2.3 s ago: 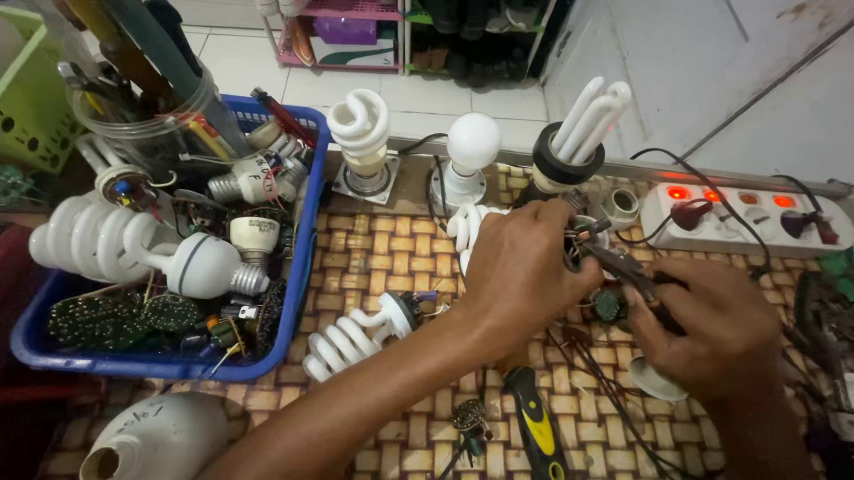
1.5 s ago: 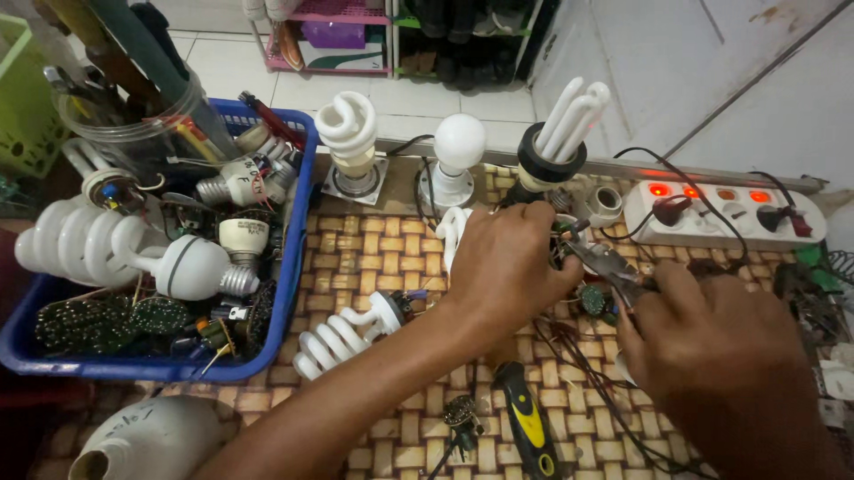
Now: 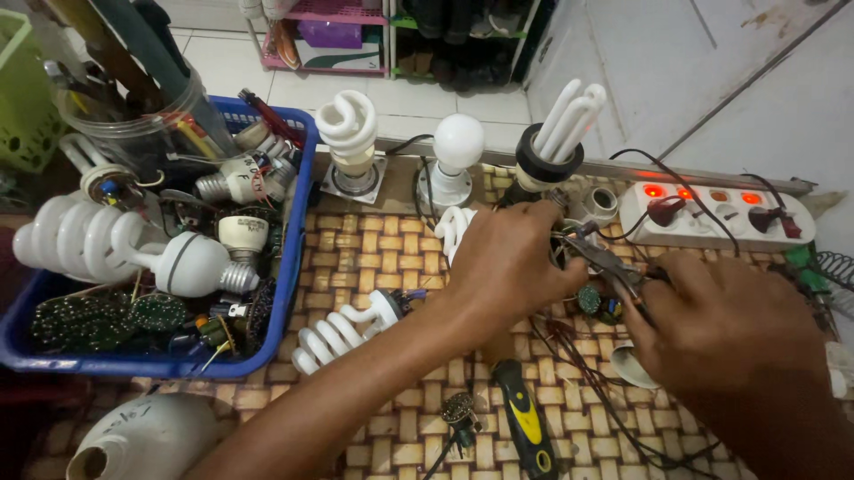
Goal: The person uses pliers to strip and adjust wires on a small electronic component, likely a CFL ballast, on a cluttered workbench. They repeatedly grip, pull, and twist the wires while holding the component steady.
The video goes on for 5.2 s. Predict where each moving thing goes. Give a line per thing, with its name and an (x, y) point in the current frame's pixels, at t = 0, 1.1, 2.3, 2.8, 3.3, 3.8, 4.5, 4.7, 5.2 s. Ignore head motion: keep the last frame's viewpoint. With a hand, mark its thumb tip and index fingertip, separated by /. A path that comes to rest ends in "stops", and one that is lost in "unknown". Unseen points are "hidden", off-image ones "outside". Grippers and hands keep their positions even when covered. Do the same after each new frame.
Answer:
dark-handled pliers: (615, 272) (619, 282) (609, 292) (612, 290) (628, 292) (665, 312) (566, 341) (574, 342) (574, 342)
CFL ballast circuit board in white housing: (567, 245) (570, 236) (571, 233) (573, 243) (578, 251) (589, 255) (587, 241) stops
left hand: (580, 254)/(547, 242) (580, 257)/(551, 238) (564, 261)/(544, 231) (590, 254)/(557, 229) (605, 265)/(554, 261) (606, 271)/(573, 255) (611, 259)/(590, 216) (614, 254)/(608, 212) (617, 282)/(600, 188)
right hand: (625, 305)/(651, 296) (613, 327)/(652, 339) (634, 298)/(640, 353) (630, 316)/(617, 382) (627, 316)/(639, 304) (654, 330)/(648, 312) (555, 359)/(567, 332) (635, 284)/(655, 266) (617, 239)/(602, 221)

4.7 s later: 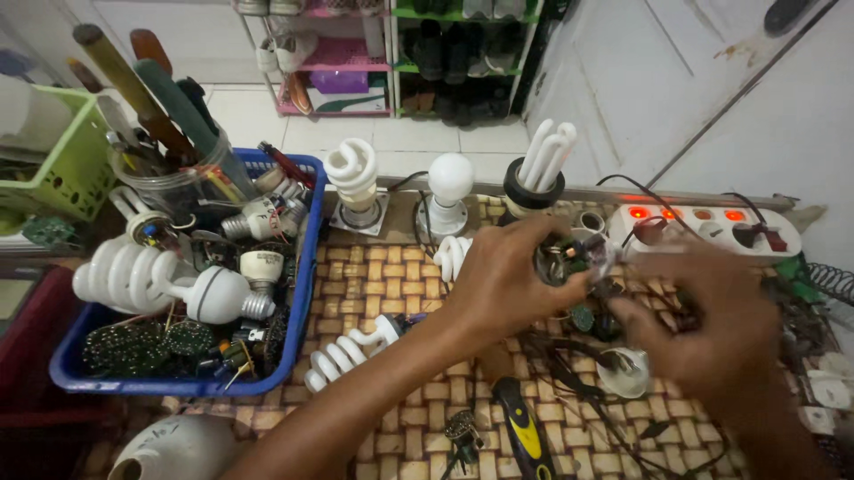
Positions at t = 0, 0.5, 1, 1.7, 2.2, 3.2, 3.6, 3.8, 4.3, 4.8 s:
left hand: (589, 273)/(580, 236) (592, 298)/(573, 215) (597, 306)/(578, 230) (589, 283)/(571, 230) (585, 281)/(571, 239) (605, 291)/(591, 224) (593, 298)/(577, 235) (598, 298)/(579, 234) (587, 281)/(582, 232) (580, 275)/(567, 236)
right hand: (611, 300)/(627, 283) (597, 260)/(582, 244) (602, 249)/(588, 236) (596, 249)/(582, 233) (595, 256)/(584, 243) (607, 253)/(594, 237) (603, 250)/(590, 239) (601, 250)/(592, 238) (607, 254)/(594, 230) (607, 251)/(600, 229)

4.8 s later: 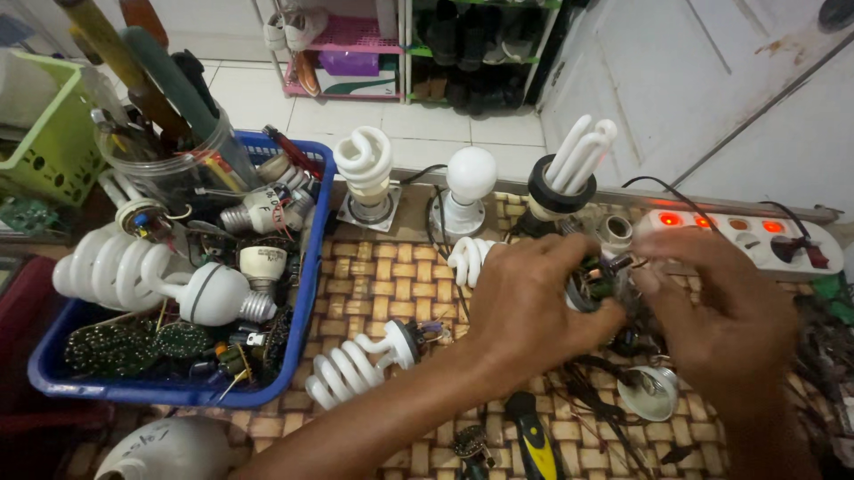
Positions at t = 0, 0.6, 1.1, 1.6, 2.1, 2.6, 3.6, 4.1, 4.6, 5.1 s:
CFL ballast circuit board in white housing: (596, 281) (589, 289) (585, 290) (582, 289) (579, 281) (574, 281) (574, 279) (580, 278) (591, 284) (596, 298)
left hand: (616, 293)/(602, 248) (603, 299)/(586, 280) (599, 301)/(589, 271) (584, 306)/(578, 275) (594, 295)/(575, 274) (591, 293)/(570, 274) (578, 295)/(572, 264) (594, 288)/(574, 263) (612, 299)/(578, 271) (606, 318)/(590, 276)
right hand: (648, 268)/(641, 243) (605, 291)/(609, 283) (600, 285)/(603, 284) (601, 290)/(601, 280) (636, 318)/(593, 270) (626, 303)/(593, 273) (620, 315)/(583, 280) (605, 279)/(604, 276) (631, 299)/(617, 268) (618, 290)/(606, 273)

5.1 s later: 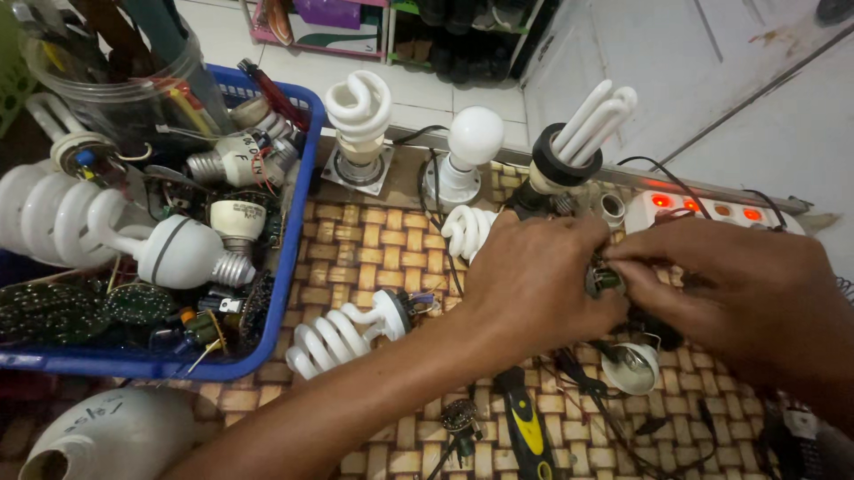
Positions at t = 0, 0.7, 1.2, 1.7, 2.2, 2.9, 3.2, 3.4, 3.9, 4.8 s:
left hand: (613, 296)/(597, 252) (611, 294)/(588, 267) (607, 290)/(581, 255) (607, 294)/(584, 257) (608, 297)/(587, 269) (615, 295)/(589, 266) (612, 297)/(596, 264) (618, 301)/(597, 265) (611, 296)/(596, 255) (610, 292)/(592, 269)
right hand: (627, 268)/(618, 249) (623, 284)/(639, 288) (666, 295)/(614, 261) (647, 277)/(608, 265) (618, 263)/(612, 258) (648, 300)/(624, 275) (652, 298)/(617, 262) (651, 290)/(619, 263) (658, 280)/(616, 266) (617, 273)/(610, 265)

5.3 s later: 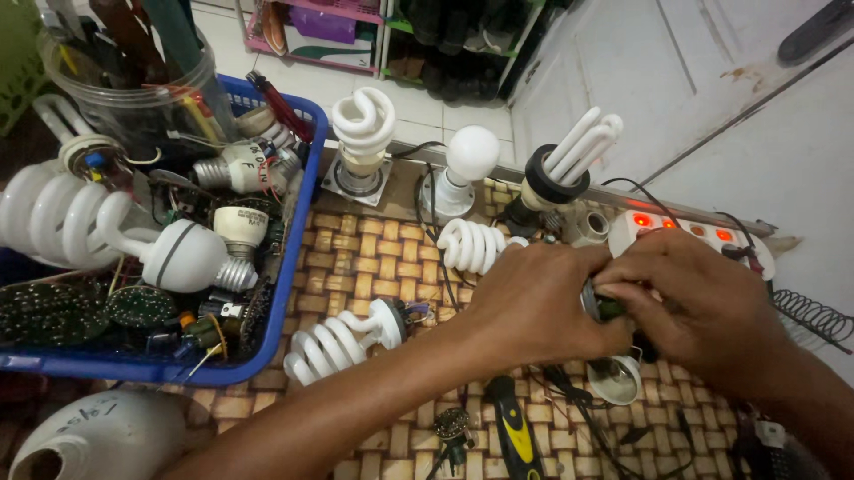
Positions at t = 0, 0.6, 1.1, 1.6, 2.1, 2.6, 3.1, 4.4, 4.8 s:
CFL ballast circuit board in white housing: (602, 299) (603, 302) (602, 296) (601, 292) (604, 303) (596, 303) (595, 313) (595, 327) (601, 333)
left hand: (617, 321)/(594, 297) (615, 322)/(595, 296) (615, 313)/(599, 287) (617, 309)/(588, 288) (614, 325)/(593, 287) (604, 323)/(591, 288) (608, 327)/(588, 295) (594, 331)/(587, 311) (607, 349)/(608, 322)
right hand: (619, 285)/(609, 277) (620, 297)/(620, 276) (625, 280)/(627, 273) (630, 306)/(620, 278) (628, 308)/(617, 290) (618, 295)/(613, 284) (620, 317)/(619, 297) (611, 326)/(610, 325) (607, 331)/(612, 320)

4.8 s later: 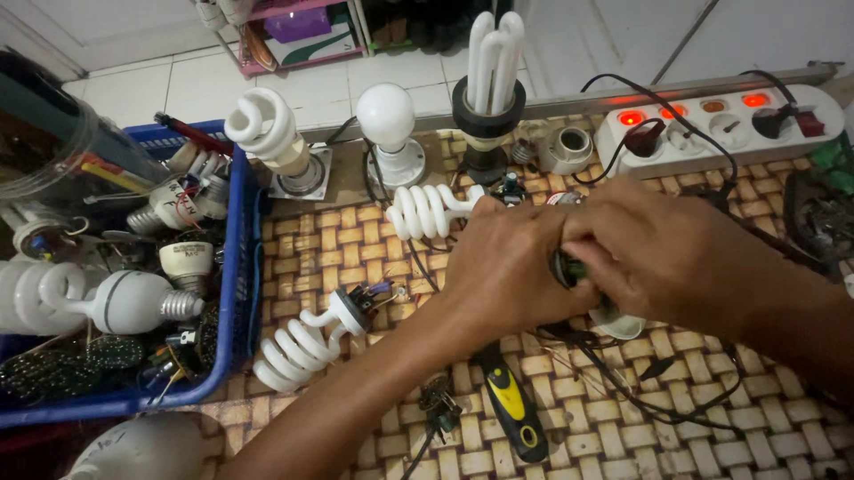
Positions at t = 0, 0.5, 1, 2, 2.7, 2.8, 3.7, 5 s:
CFL ballast circuit board in white housing: (568, 263) (569, 253) (571, 252) (568, 246) (565, 237) (568, 236) (579, 246) (586, 235)
left hand: (580, 278)/(578, 248) (591, 268)/(589, 241) (599, 277)/(591, 232) (597, 260)/(580, 229) (601, 259)/(565, 223) (605, 252)/(572, 210) (609, 260)/(592, 229) (632, 263)/(607, 218)
right hand: (573, 259)/(574, 246) (598, 286)/(578, 245) (604, 293)/(594, 260) (578, 251)/(578, 223) (586, 242)/(585, 226) (587, 240)/(589, 225) (611, 245)/(627, 241) (637, 244)/(611, 233)

